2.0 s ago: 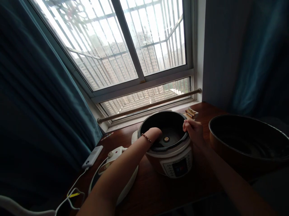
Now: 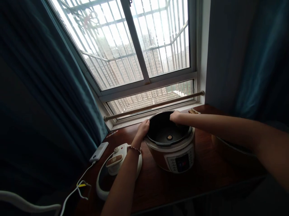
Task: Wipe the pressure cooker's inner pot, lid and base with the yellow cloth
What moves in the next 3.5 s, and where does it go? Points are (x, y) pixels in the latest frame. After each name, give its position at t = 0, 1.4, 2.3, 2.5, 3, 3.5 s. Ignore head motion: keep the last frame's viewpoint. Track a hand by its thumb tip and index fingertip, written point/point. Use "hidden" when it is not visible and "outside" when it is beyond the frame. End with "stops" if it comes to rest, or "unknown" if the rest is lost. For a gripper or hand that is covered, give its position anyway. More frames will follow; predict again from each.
yellow and gray cloth: hidden (162, 151) (142, 126) (155, 113) (152, 121) (144, 140)
left hand: (149, 120)/(152, 123) (167, 126)/(171, 124) (146, 119)/(146, 122) (156, 112)/(155, 115) (157, 115)/(157, 117) (144, 144)/(145, 138)
right hand: (162, 115)/(163, 115) (165, 144)/(168, 140) (191, 139)/(185, 133) stops

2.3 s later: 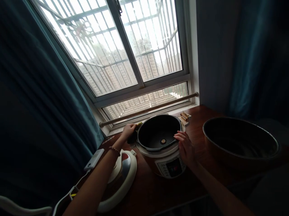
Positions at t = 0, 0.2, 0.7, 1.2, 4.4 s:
yellow and gray cloth: (135, 132) (148, 118) (145, 126) (135, 147) outside
left hand: (138, 125)/(139, 128) (149, 117)/(148, 120) (149, 120)/(150, 121) (135, 151)/(136, 144) outside/(138, 212)
right hand: (180, 144)/(174, 138) (181, 144)/(174, 138) (180, 144)/(174, 138) (180, 144)/(174, 138) (188, 212)/(181, 200)

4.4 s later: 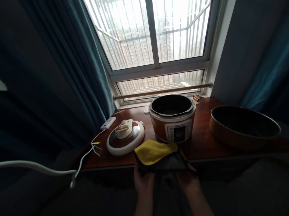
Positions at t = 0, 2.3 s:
yellow and gray cloth: (159, 157) (144, 131)
left hand: (139, 162)/(148, 151) (151, 125)/(154, 123)
right hand: (184, 160)/(180, 153) (169, 174)/(169, 172)

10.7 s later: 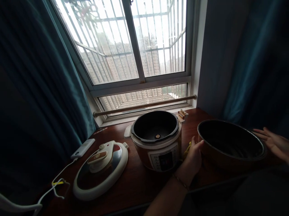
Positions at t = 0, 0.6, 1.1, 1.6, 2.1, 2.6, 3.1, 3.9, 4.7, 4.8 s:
copper-colored inner pot: (230, 146) (245, 140) (213, 114) (151, 106) (150, 113) (151, 117) (154, 122) (154, 124) stops

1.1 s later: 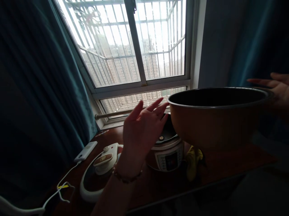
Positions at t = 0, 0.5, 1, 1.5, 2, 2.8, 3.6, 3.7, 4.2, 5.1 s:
copper-colored inner pot: (218, 117) (160, 109) (157, 115) (158, 119) (159, 124) (159, 126) stops
white-rimmed pressure cooker lid: (102, 170) (102, 170) (102, 170) (102, 170) (102, 170) (102, 170) (102, 170) (102, 170) (108, 169) (100, 165)
left hand: (143, 100)/(161, 99) (102, 99)/(121, 96) (109, 107)/(125, 105) (116, 113)/(130, 111) (120, 121)/(132, 118) (126, 128)/(136, 126) (129, 130)/(136, 125) (125, 139)/(133, 132) (112, 159)/(102, 156) (98, 153)/(94, 154)
right hand: (270, 77)/(255, 79) (195, 78)/(190, 81) (185, 89)/(182, 91) (183, 96)/(182, 98) (183, 103)/(181, 105) (179, 109)/(178, 111) (177, 112)/(178, 112) (178, 117)/(179, 111) (201, 190)/(196, 180) (206, 182)/(201, 176)

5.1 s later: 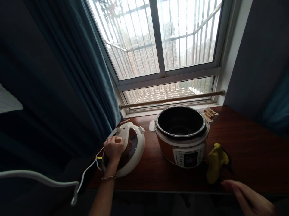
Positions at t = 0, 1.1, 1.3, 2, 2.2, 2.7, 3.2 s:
white-rimmed pressure cooker lid: (124, 148) (187, 115) (189, 116) (184, 118) (184, 118) (186, 118) (187, 119)
left hand: (123, 138)/(120, 138) (184, 102)/(179, 99) (187, 103)/(182, 101) (187, 105)/(181, 104) (188, 105)/(181, 104) (189, 108)/(186, 104) (190, 108)/(184, 104)
right hand: (233, 192)/(226, 183) (212, 110)/(208, 105) (213, 111)/(208, 107) (209, 116)/(204, 110) (210, 117)/(205, 108) (211, 117)/(211, 108) (210, 114)/(209, 107)

